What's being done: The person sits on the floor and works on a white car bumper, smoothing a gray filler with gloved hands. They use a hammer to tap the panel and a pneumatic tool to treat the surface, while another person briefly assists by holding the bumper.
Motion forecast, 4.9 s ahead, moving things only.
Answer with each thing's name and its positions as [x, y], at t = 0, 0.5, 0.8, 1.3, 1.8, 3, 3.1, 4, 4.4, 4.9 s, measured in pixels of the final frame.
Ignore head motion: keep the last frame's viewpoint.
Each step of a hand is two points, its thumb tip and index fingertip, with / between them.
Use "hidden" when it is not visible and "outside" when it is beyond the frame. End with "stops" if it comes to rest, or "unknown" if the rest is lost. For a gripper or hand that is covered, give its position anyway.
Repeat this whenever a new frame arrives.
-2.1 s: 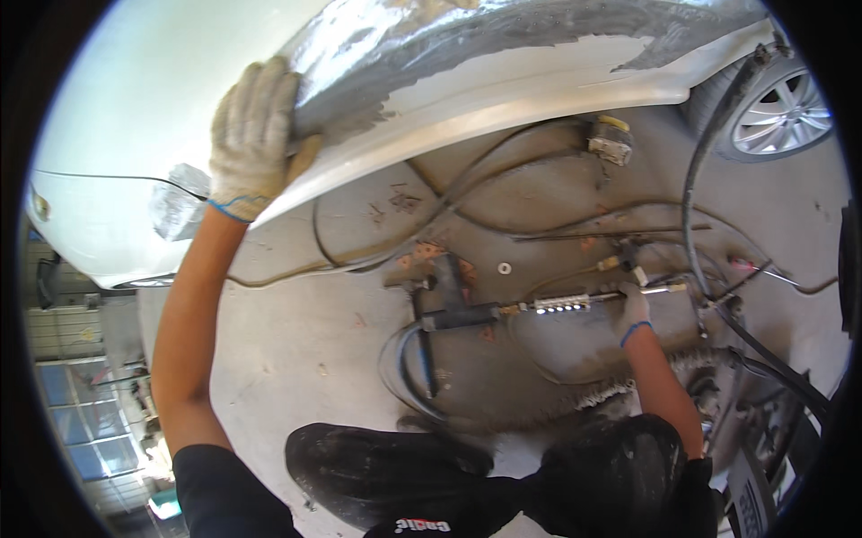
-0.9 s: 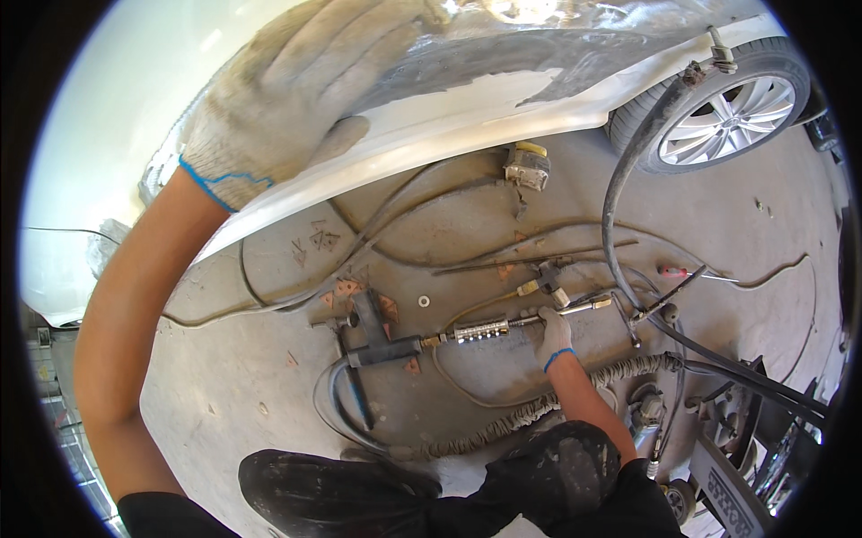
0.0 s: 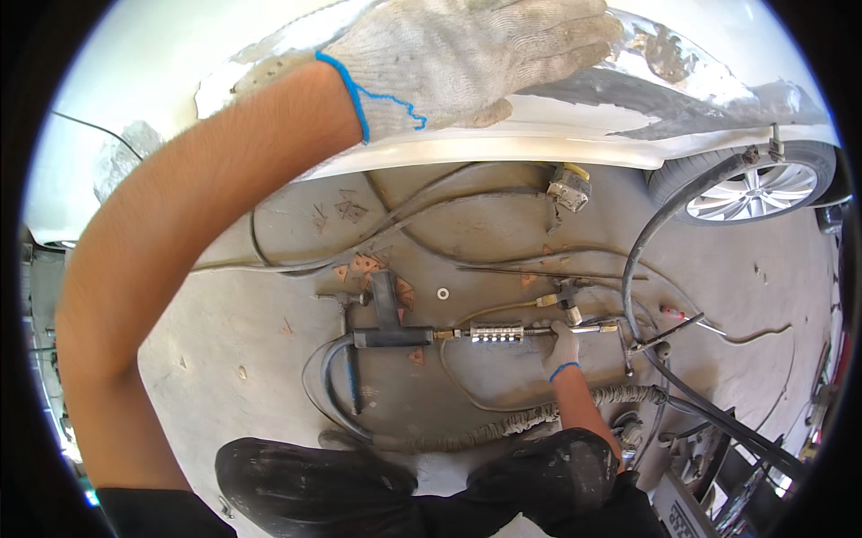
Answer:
left hand: [474, 67]/[547, 24] [388, 90]/[451, 30] [360, 106]/[414, 38] [616, 75]/[638, 47] [724, 127]/[717, 98] [436, 95]/[513, 21] [434, 88]/[515, 22] [537, 84]/[625, 48] [554, 80]/[628, 49] [524, 74]/[618, 47]

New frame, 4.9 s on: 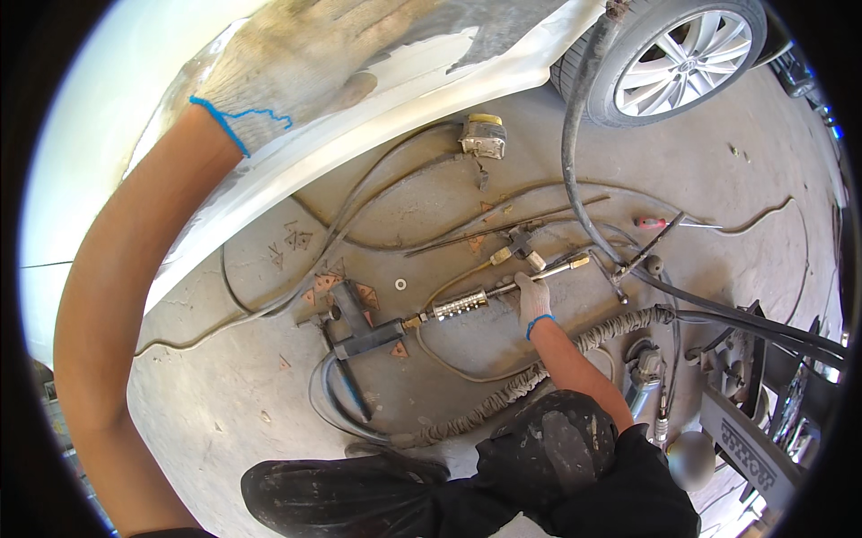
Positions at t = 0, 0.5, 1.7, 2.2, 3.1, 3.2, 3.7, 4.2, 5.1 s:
slide-hammer dent puller gun with chrome weight: [459, 305] [461, 304] [476, 303] [478, 301] [487, 298] [486, 298] [480, 300] stops
left hand: [318, 74]/outside [285, 114]/[340, 21] [227, 165]/[222, 97] [230, 131]/[248, 63] [217, 192]/[202, 136] [213, 196]/[197, 140] [250, 132]/[275, 64] [205, 149]/[231, 89] [194, 164]/[216, 98]
right hand: [518, 275]/[515, 274] [520, 274]/[516, 273] [529, 271]/[524, 273] [532, 270]/[527, 273] stops

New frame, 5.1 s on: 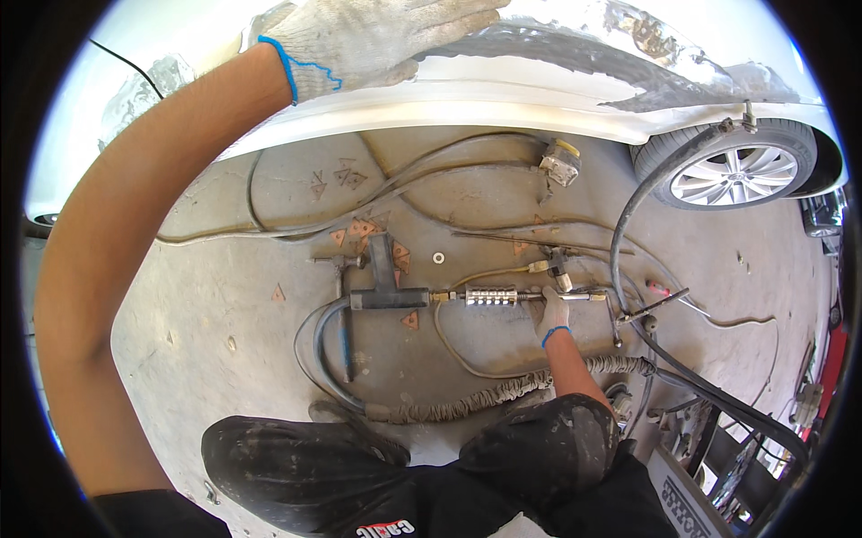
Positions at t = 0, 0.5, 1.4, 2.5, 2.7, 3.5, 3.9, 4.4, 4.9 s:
slide-hammer dent puller gun with chrome weight: [490, 297] [489, 297] [432, 289] [334, 402] [333, 403] [339, 401] [335, 407] [339, 410] [335, 398]
left hand: [384, 35]/outside [364, 100]/[418, 37] [331, 308]/[331, 311] [280, 465]/[296, 472] [280, 466]/[296, 472] [285, 465]/[304, 470] [285, 460]/[305, 462] [290, 460]/[309, 464] [283, 453]/[299, 458]
right hand: [547, 288]/[540, 289] [547, 287]/[540, 288] [567, 235]/[555, 241] [416, 45]/[429, 69] [415, 44]/[427, 68] [423, 40]/[428, 59] [294, 308]/[300, 321] [302, 306]/[309, 308] [310, 260]/[311, 272]

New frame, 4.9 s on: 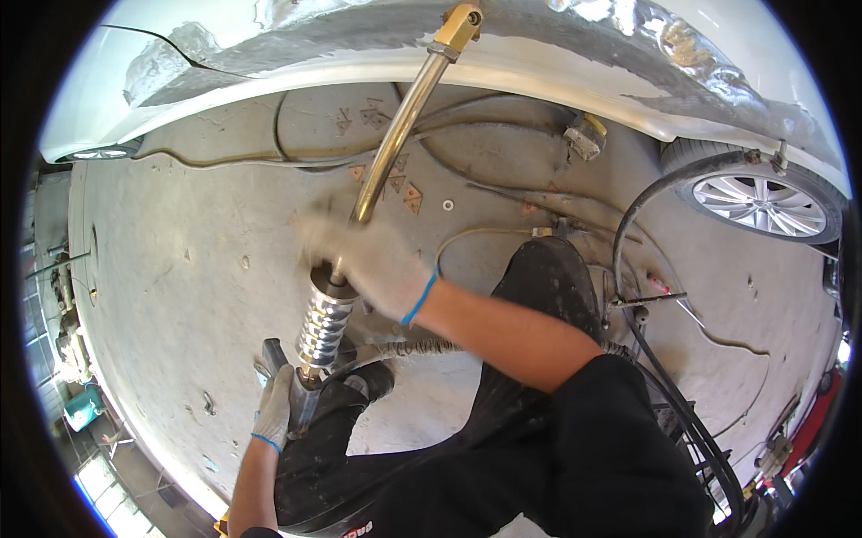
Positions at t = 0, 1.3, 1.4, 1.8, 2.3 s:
slide-hammer dent puller gun with chrome weight: [326, 323] [367, 278] [371, 258] [375, 238] [374, 241]
left hand: [277, 367]/[291, 373] [299, 295]/[287, 303] [311, 268]/[289, 260] [508, 26]/outside [425, 12]/outside
right hand: [308, 213]/[309, 222] [546, 126]/[554, 162] [558, 128]/[563, 164] [561, 126]/[563, 166] [549, 132]/[547, 164]

